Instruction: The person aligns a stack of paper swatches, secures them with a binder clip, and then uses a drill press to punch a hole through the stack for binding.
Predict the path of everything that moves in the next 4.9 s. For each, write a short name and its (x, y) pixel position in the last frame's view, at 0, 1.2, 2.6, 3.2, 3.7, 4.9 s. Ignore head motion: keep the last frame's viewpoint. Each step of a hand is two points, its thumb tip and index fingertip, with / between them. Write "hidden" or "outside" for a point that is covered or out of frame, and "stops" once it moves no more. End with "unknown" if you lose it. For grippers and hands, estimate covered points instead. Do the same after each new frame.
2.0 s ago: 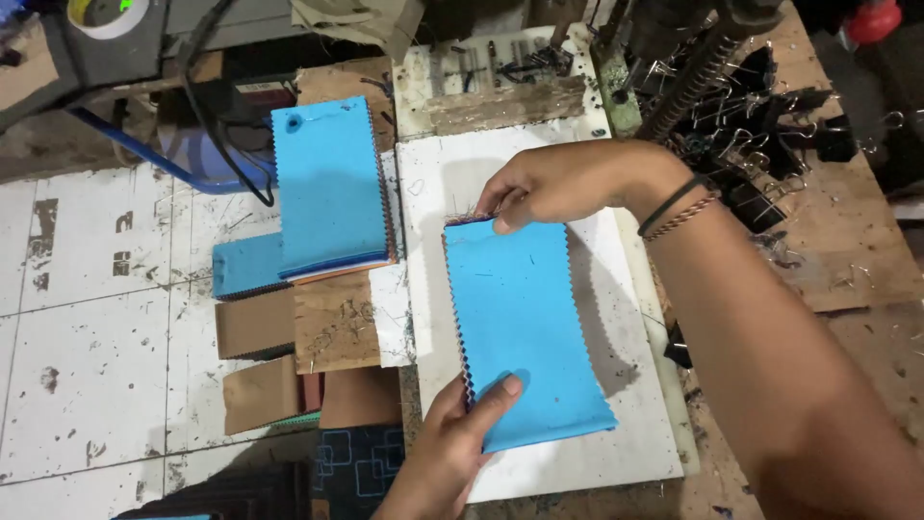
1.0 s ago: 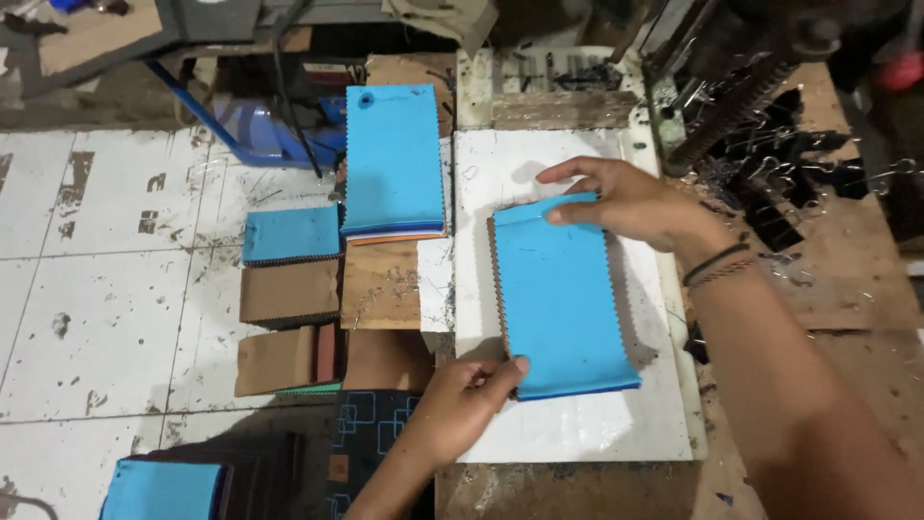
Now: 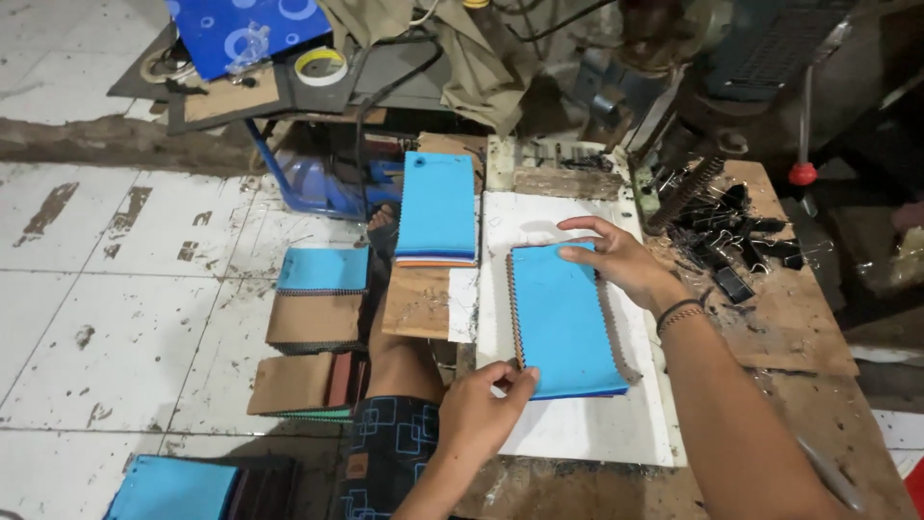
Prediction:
blue-topped swatch stack: (564, 318) (564, 322) (572, 321) (576, 323) (585, 316) (580, 322)
left hand: (534, 374)/(528, 392) (534, 370)/(520, 400) (560, 414)/(545, 357) (588, 413)/(591, 399) (599, 401)/(597, 385) (549, 415)/(554, 384)
right hand: (559, 252)/(557, 231) (566, 248)/(568, 246) (658, 364)/(631, 324) (632, 409)/(629, 390) (641, 398)/(642, 378) (657, 410)/(653, 381)

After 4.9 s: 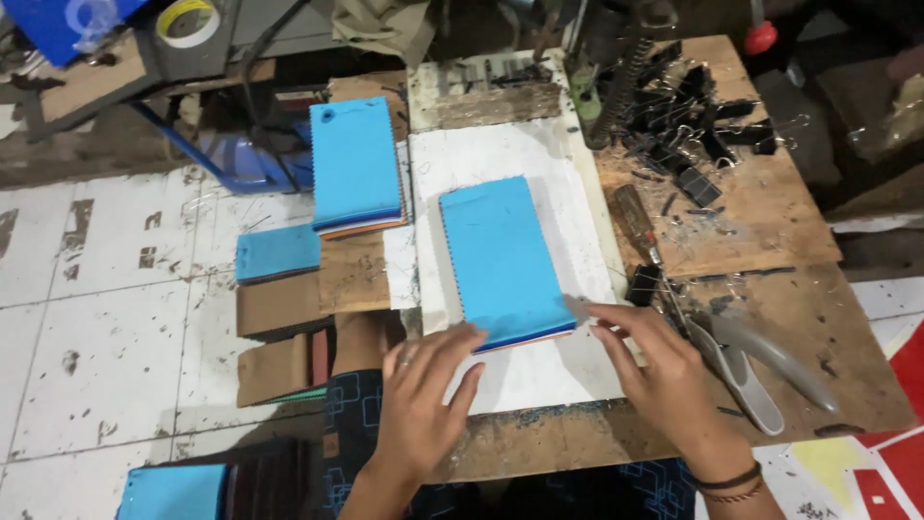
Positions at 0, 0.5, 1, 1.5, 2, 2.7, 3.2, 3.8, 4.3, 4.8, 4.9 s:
left hand: (480, 368)/(483, 335) (469, 362)/(467, 336) (466, 364)/(451, 348) (462, 350)/(450, 333) (475, 342)/(451, 318) (474, 305)/(449, 299) (474, 316)/(439, 313) (479, 364)/(463, 333) (466, 361)/(444, 322) stops
right hand: (598, 340)/(592, 310) (567, 350)/(549, 328) (505, 363)/(496, 321) (505, 347)/(501, 312) (510, 342)/(502, 311) (538, 375)/(534, 334) (546, 374)/(554, 327) (581, 340)/(584, 308) (510, 340)/(509, 313) (512, 346)/(508, 316) (513, 338)/(510, 309)

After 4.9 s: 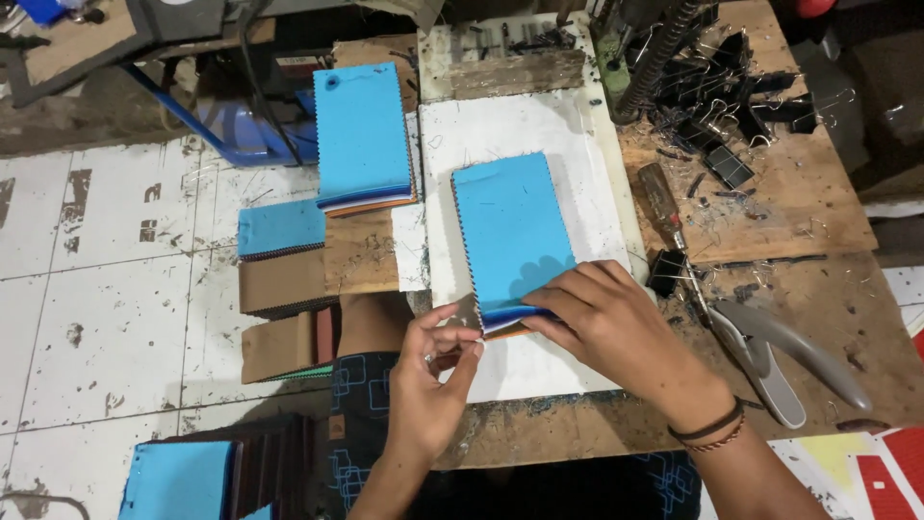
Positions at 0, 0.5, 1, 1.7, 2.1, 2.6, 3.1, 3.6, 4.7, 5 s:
left hand: (476, 347)/(456, 309) (487, 338)/(464, 305) (453, 315)/(437, 276) (455, 214)/(425, 180) (459, 214)/(429, 177) (500, 353)/(491, 314) (497, 347)/(490, 315) (487, 354)/(468, 342) (479, 344)/(479, 325) (477, 344)/(481, 330)
right hand: (530, 328)/(527, 298) (553, 317)/(526, 298) (573, 301)/(553, 256) (532, 180)/(548, 179) (530, 182)/(546, 162) (601, 288)/(586, 254) (577, 329)/(586, 274) (560, 336)/(553, 298) (535, 334)/(525, 304) (533, 328)/(528, 302)

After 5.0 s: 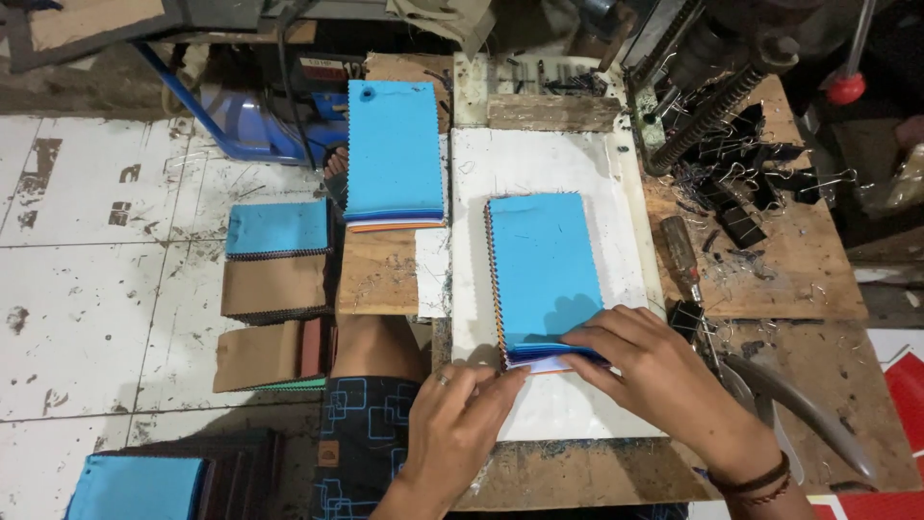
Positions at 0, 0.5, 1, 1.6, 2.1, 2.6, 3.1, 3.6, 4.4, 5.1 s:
black binder clip: (684, 319) (684, 319) (684, 319) (684, 319) (671, 335) (540, 420) (541, 421) (518, 398) (561, 369) (558, 359)
left hand: (513, 381)/(521, 368) (514, 377)/(514, 355) (506, 393)/(496, 374) (520, 353)/(535, 371) (527, 369)/(528, 379) (552, 415)/(513, 371) (543, 399)/(514, 369) (525, 355)/(503, 389) (523, 360)/(498, 393) (525, 362)/(506, 394)
right hand: (568, 369)/(564, 342) (571, 304)/(561, 288) (557, 365)/(559, 339) (557, 392)/(561, 355) (709, 333)/(731, 379) (585, 416)/(580, 441) (568, 448)/(559, 469) (544, 421)/(536, 452) (580, 396)/(556, 426) (567, 383)/(537, 408)

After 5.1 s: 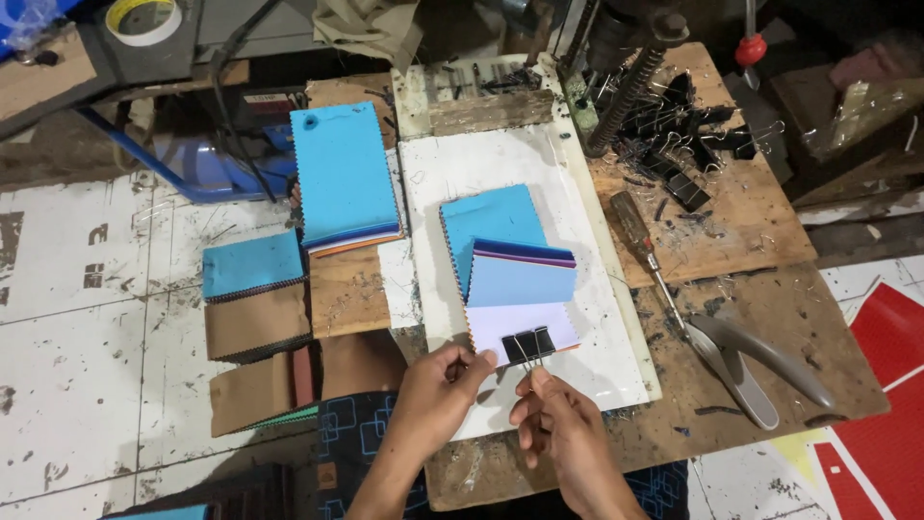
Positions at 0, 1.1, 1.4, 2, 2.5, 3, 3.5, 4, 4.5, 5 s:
black binder clip: (527, 345) (554, 370) (554, 370) (554, 370) (554, 370) (554, 370) (554, 370) hidden hidden hidden
grey plier stapler: (745, 364) (745, 364) (745, 364) (871, 250) outside (826, 171) (447, 128) (290, 127) (337, 181) (348, 206)
left hand: (494, 353)/(482, 387) (495, 335)/(477, 290) (504, 334)/(493, 294) (499, 344)/(485, 313) (499, 346)/(485, 313) (509, 354)/(497, 314) (463, 311)/(464, 288) (444, 259)/(442, 262) (447, 281)/(447, 272) (446, 279)/(445, 277)
right hand: (537, 367)/(513, 395) (579, 309)/(567, 285) (691, 321)/(716, 302) (695, 332)/(694, 299) (704, 315)/(702, 285) (641, 259)/(636, 213) (486, 248)/(488, 214) (499, 290)/(478, 255) (504, 316)/(481, 274) (524, 320)/(499, 280)

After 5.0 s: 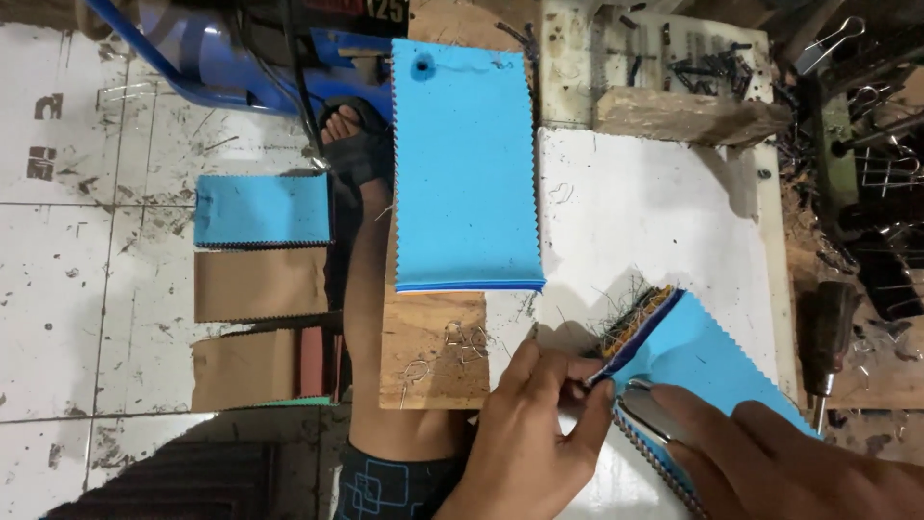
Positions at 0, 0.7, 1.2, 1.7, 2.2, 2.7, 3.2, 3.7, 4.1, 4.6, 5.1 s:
blue-topped swatch stack: (703, 390) (741, 407) (747, 412) (752, 417) (744, 410) (728, 399) (723, 392) (742, 409) (745, 410) (725, 451) (744, 463)
grey plier stapler: (653, 419) (817, 455) (923, 485) outside outside (821, 481) (733, 436) (817, 445) (913, 490) hidden hidden
left hand: (603, 388)/(591, 373) (611, 383)/(604, 391) (600, 381)/(589, 407) (602, 382)/(593, 393) (606, 382)/(600, 382) (606, 381)/(598, 380) (600, 381)/(598, 385) (596, 384)/(595, 394) (595, 375)/(589, 391) (608, 390)/(599, 362) (730, 392)/(718, 327)
right hand: (687, 457)/(655, 384) outside/(636, 385) (647, 487)/(633, 383) (660, 458)/(668, 399) (693, 474)/(657, 383) (659, 480)/(638, 382) outside/(615, 367) (642, 479)/(626, 380) (642, 455)/(651, 385) (891, 432)/(836, 345) outside/(917, 403)

